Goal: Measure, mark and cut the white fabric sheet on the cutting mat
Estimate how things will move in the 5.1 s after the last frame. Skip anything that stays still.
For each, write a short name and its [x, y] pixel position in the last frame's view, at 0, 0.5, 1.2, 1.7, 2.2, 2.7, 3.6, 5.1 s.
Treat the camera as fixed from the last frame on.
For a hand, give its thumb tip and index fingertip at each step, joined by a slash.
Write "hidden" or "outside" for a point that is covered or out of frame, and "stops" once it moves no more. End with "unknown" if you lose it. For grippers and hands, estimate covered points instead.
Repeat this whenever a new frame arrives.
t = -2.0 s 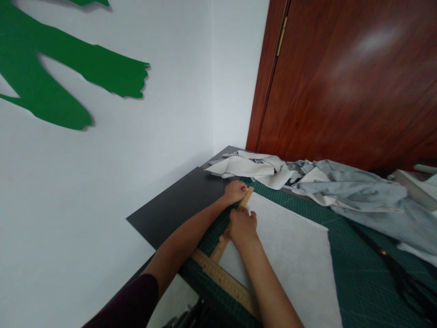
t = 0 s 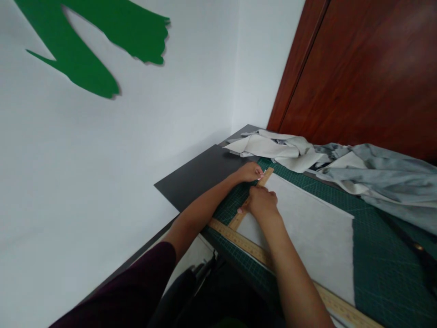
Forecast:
long wooden ruler: [266, 260] [266, 260] [266, 260] [266, 260] outside [329, 308] [322, 304] [322, 304]
pink tailor's chalk: [260, 177] [258, 183] [253, 181] [246, 182] hidden hidden [229, 220] [233, 221]

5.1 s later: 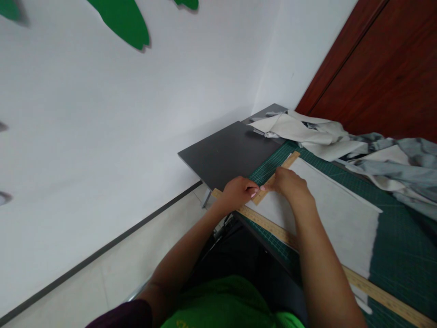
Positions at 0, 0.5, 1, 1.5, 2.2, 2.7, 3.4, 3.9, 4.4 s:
pink tailor's chalk: [253, 195] [252, 196] [250, 195] [259, 198] [259, 203] [258, 202] [282, 148] [284, 149] [284, 152]
left hand: [254, 192]/[254, 199] [251, 193]/[247, 201] [250, 191]/[251, 199] [262, 195]/[262, 204] [259, 198]/[259, 207] [259, 197]/[260, 204] [284, 144]/[281, 150] [286, 145]/[285, 150] [286, 149]/[287, 153]
right hand: [265, 185]/[275, 177] [265, 186]/[275, 177] [265, 186]/[275, 178] [264, 187]/[274, 179] [265, 187]/[274, 179] [265, 183]/[272, 179] [260, 185]/[267, 171] stops

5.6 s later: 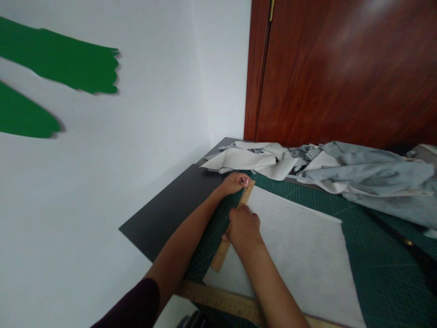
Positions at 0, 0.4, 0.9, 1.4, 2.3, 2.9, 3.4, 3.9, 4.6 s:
long wooden ruler: [249, 310] [249, 310] [249, 310] [249, 310] [249, 310] [249, 310] [249, 310] outside outside
pink tailor's chalk: [247, 183] [246, 181] [246, 182] [247, 182] [244, 183] [232, 188] [215, 250] hidden hidden
left hand: [247, 186]/[250, 183] [246, 182]/[250, 178] [246, 182]/[249, 180] [246, 182]/[249, 181] [247, 180]/[245, 183] [235, 184]/[231, 187] [215, 249]/[217, 252] outside/[268, 320] outside/[273, 325]
right hand: [225, 238]/[232, 218] [226, 238]/[232, 218] [226, 238]/[231, 220] [227, 239]/[231, 219] [226, 238]/[230, 219] [227, 237]/[229, 220] [227, 229]/[232, 218] [231, 235]/[238, 222] [231, 236]/[241, 222]

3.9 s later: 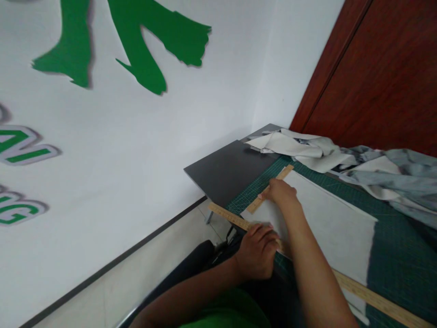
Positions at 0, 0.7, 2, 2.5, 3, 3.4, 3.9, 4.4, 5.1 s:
long wooden ruler: [331, 276] [328, 275] [328, 273] [326, 273] [322, 269] [317, 267] [316, 267] [318, 270] [319, 271]
left hand: [276, 254]/[281, 247] [280, 255]/[283, 250] [281, 256]/[285, 248] [281, 256]/[284, 250] [280, 257]/[283, 250] [281, 256]/[283, 250] [283, 258]/[283, 252] stops
right hand: [262, 194]/[269, 188] [261, 196]/[271, 189] [261, 198]/[269, 195] [259, 200]/[267, 196] stops

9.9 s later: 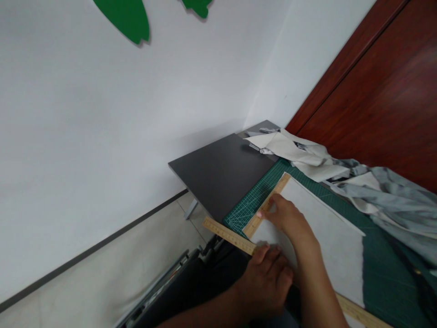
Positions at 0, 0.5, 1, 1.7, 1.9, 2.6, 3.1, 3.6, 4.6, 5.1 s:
short wooden ruler: [269, 202] [271, 202] [291, 203] [307, 210] [309, 212] [326, 222] stops
long wooden ruler: [325, 296] [324, 294] [315, 283] [320, 284] [325, 285] [329, 294] [331, 296] [327, 292] [335, 300] [331, 309]
left hand: [289, 283]/[289, 273] [286, 281]/[288, 272] [279, 273]/[290, 270] [278, 265]/[289, 267] [278, 266]/[289, 269] [284, 272]/[293, 274] [286, 280]/[289, 281] [286, 285]/[286, 284] [286, 284]/[284, 283] [285, 283]/[287, 279]
right hand: [259, 211]/[268, 206] [259, 211]/[269, 206] [259, 209]/[269, 203] [264, 213]/[270, 192] [266, 205]/[272, 190] [322, 293]/[313, 280] [323, 293]/[313, 280] [324, 291]/[314, 280] [322, 295]/[312, 285] [322, 301]/[313, 295]

